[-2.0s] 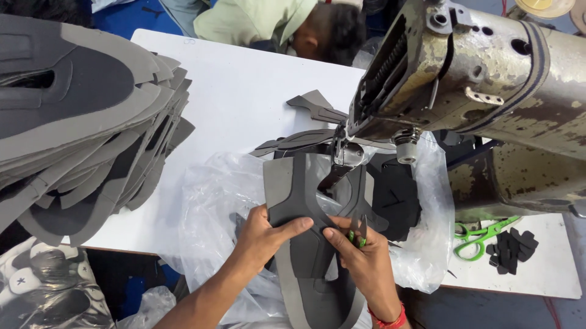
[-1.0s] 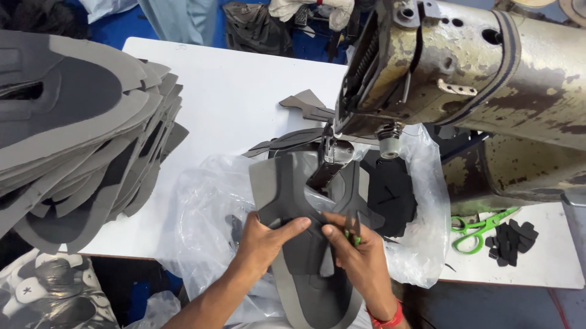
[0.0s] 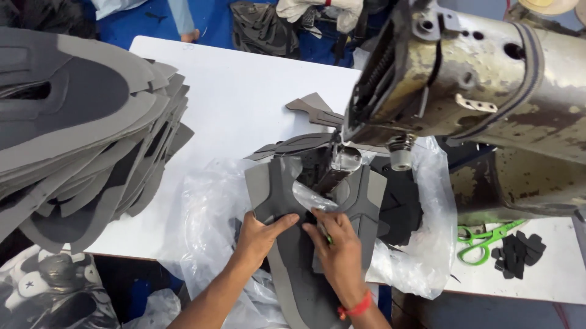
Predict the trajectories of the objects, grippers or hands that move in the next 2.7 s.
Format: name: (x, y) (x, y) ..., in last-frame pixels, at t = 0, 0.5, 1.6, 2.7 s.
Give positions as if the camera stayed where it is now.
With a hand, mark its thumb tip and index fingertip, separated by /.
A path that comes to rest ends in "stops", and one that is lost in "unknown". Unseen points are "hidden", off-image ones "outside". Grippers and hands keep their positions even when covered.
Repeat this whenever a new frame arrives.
grey and black shoe upper: (307, 260) (306, 252) (321, 219) (320, 223)
green-handled thread snips: (325, 234) (315, 235) hidden (340, 239)
dark grey Y-shaped fabric piece: (286, 208) (288, 214) (309, 211) (306, 210)
left hand: (295, 219)/(290, 210) (289, 224)/(289, 222) (283, 232)/(287, 234) (289, 227)/(294, 219)
right hand: (311, 231)/(316, 217) (302, 229)/(308, 223) (340, 221)/(344, 217) (329, 226)/(333, 222)

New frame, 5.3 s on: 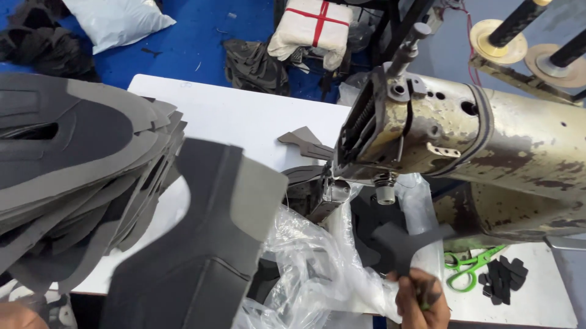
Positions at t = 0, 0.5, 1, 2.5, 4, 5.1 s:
grey and black shoe upper: hidden hidden (330, 298) (293, 271) (298, 275) (305, 282)
green-handled thread snips: (424, 296) (314, 299) hidden hidden hidden (372, 273)
dark grey Y-shaped fabric piece: (403, 243) (287, 293) hidden hidden hidden hidden
right hand: (406, 278)/(406, 275) (305, 300)/(294, 293) (314, 299)/(312, 287) (415, 170)/(425, 158) (432, 177)/(434, 173) (349, 270)/(350, 261)

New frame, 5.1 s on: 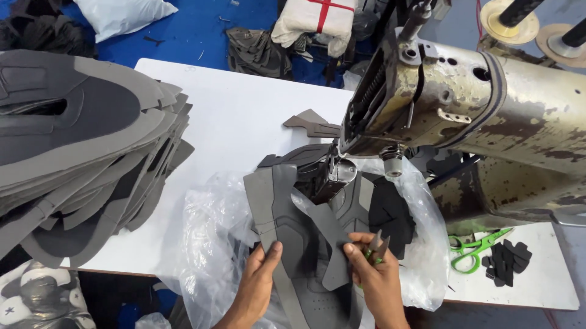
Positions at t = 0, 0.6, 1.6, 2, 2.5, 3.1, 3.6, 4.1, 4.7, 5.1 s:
grey and black shoe upper: (309, 260) (309, 245) (314, 261) (312, 258) (312, 256) (311, 252) (311, 259) (306, 260) (304, 264) (310, 259)
green-handled thread snips: (376, 249) (315, 258) hidden hidden hidden hidden (434, 184) (323, 227) (356, 239) (362, 262)
grey curved fabric piece: (331, 238) (292, 266) (517, 265) (469, 240) stops
grey curved fabric piece: hidden hidden hidden hidden hidden hidden (399, 194) (310, 242) (307, 250) (315, 258)
left hand: (278, 247)/(288, 238) (272, 248)/(277, 237) (265, 247)/(273, 245) (263, 249)/(268, 242) (266, 248)/(268, 239) (268, 248)/(271, 241) (267, 248)/(273, 245) (274, 252)/(280, 247) (274, 253)/(282, 251) (275, 249)/(283, 253)
right hand: (353, 247)/(354, 239) (313, 250)/(309, 240) (571, 289)/(579, 281) (416, 179)/(422, 170) (399, 161)/(401, 155) (406, 136)/(405, 134) (420, 175)/(412, 179) (307, 228)/(309, 217) (337, 234)/(350, 211) (341, 257)/(346, 239)

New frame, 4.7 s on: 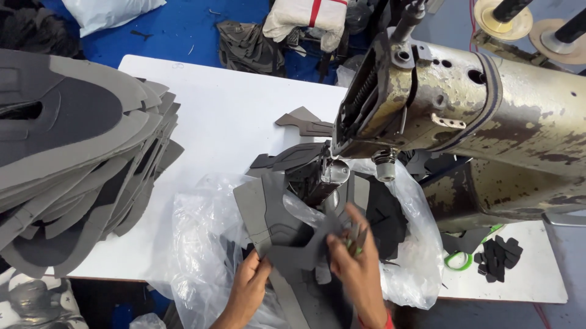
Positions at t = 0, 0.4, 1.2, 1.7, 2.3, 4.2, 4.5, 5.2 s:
grey and black shoe upper: (302, 265) (309, 260) (308, 257) (306, 259) (302, 253) hidden (308, 259) (313, 254)
green-handled thread snips: (355, 240) (362, 263) hidden hidden hidden (446, 218) (426, 245) (395, 269)
grey curved fabric piece: (307, 252) (315, 259) (522, 257) (491, 236) stops
grey curved fabric strip: hidden hidden hidden hidden hidden (397, 224) (383, 253) (373, 236)
left hand: (272, 255)/(280, 253) (273, 251)/(281, 254) (261, 247)/(269, 247) (261, 250)/(268, 243) (261, 250)/(262, 241) unknown
right hand: (337, 235)/(349, 212) (340, 258)/(345, 240) (559, 260)/(572, 263) (403, 176)/(407, 169) (397, 147)/(403, 134) (427, 204)/(418, 202) (403, 235)/(413, 219) (374, 254)/(380, 255)

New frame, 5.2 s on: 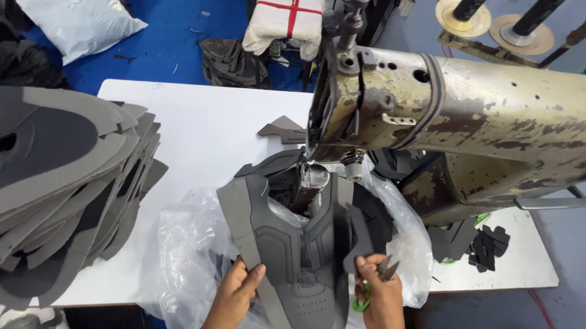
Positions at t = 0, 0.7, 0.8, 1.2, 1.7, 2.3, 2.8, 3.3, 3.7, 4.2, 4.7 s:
grey and black shoe upper: (302, 265) (274, 268) (276, 266) (282, 268) (284, 265) (280, 264) (278, 263) (280, 265) (279, 263) (285, 259) (286, 256)
green-handled thread snips: (383, 272) (488, 309) (501, 304) (490, 303) (476, 302) (461, 300) hidden hidden hidden hidden hidden
grey curved fabric strip: (360, 241) (524, 279) (535, 271) hidden hidden hidden hidden hidden hidden hidden hidden
dark grey curved fabric piece: hidden hidden hidden hidden (383, 172) (472, 252) (463, 234) stops
left hand: (262, 267)/(266, 257) (235, 261)/(238, 252) (235, 261)/(238, 250) (242, 263)/(243, 248) (246, 259)/(246, 245) (242, 262)/(243, 251) (242, 262)/(242, 253) (243, 261)/(243, 250) (241, 259)/(238, 247) (246, 257)/(244, 245) (249, 252)/(247, 242)
right hand: (361, 259)/(368, 259) (465, 278)/(463, 276) (506, 278)/(503, 284) (424, 213)/(425, 209) (371, 178)/(381, 171) (481, 272)/(488, 268) (434, 262)/(437, 247) (392, 176)/(403, 166) (368, 168)/(369, 167) (369, 140)/(372, 129) (387, 151)/(391, 141)

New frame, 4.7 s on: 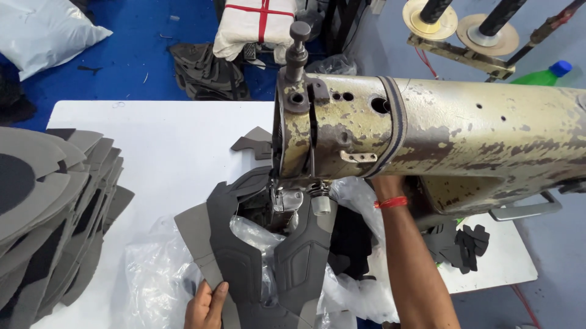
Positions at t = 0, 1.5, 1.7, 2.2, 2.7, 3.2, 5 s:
right hand: (367, 161)/(370, 150) (357, 164)/(362, 152) (356, 162)/(361, 150) (366, 143)/(371, 131) (366, 171)/(367, 163) (348, 188)/(356, 180) (370, 163)/(380, 148)

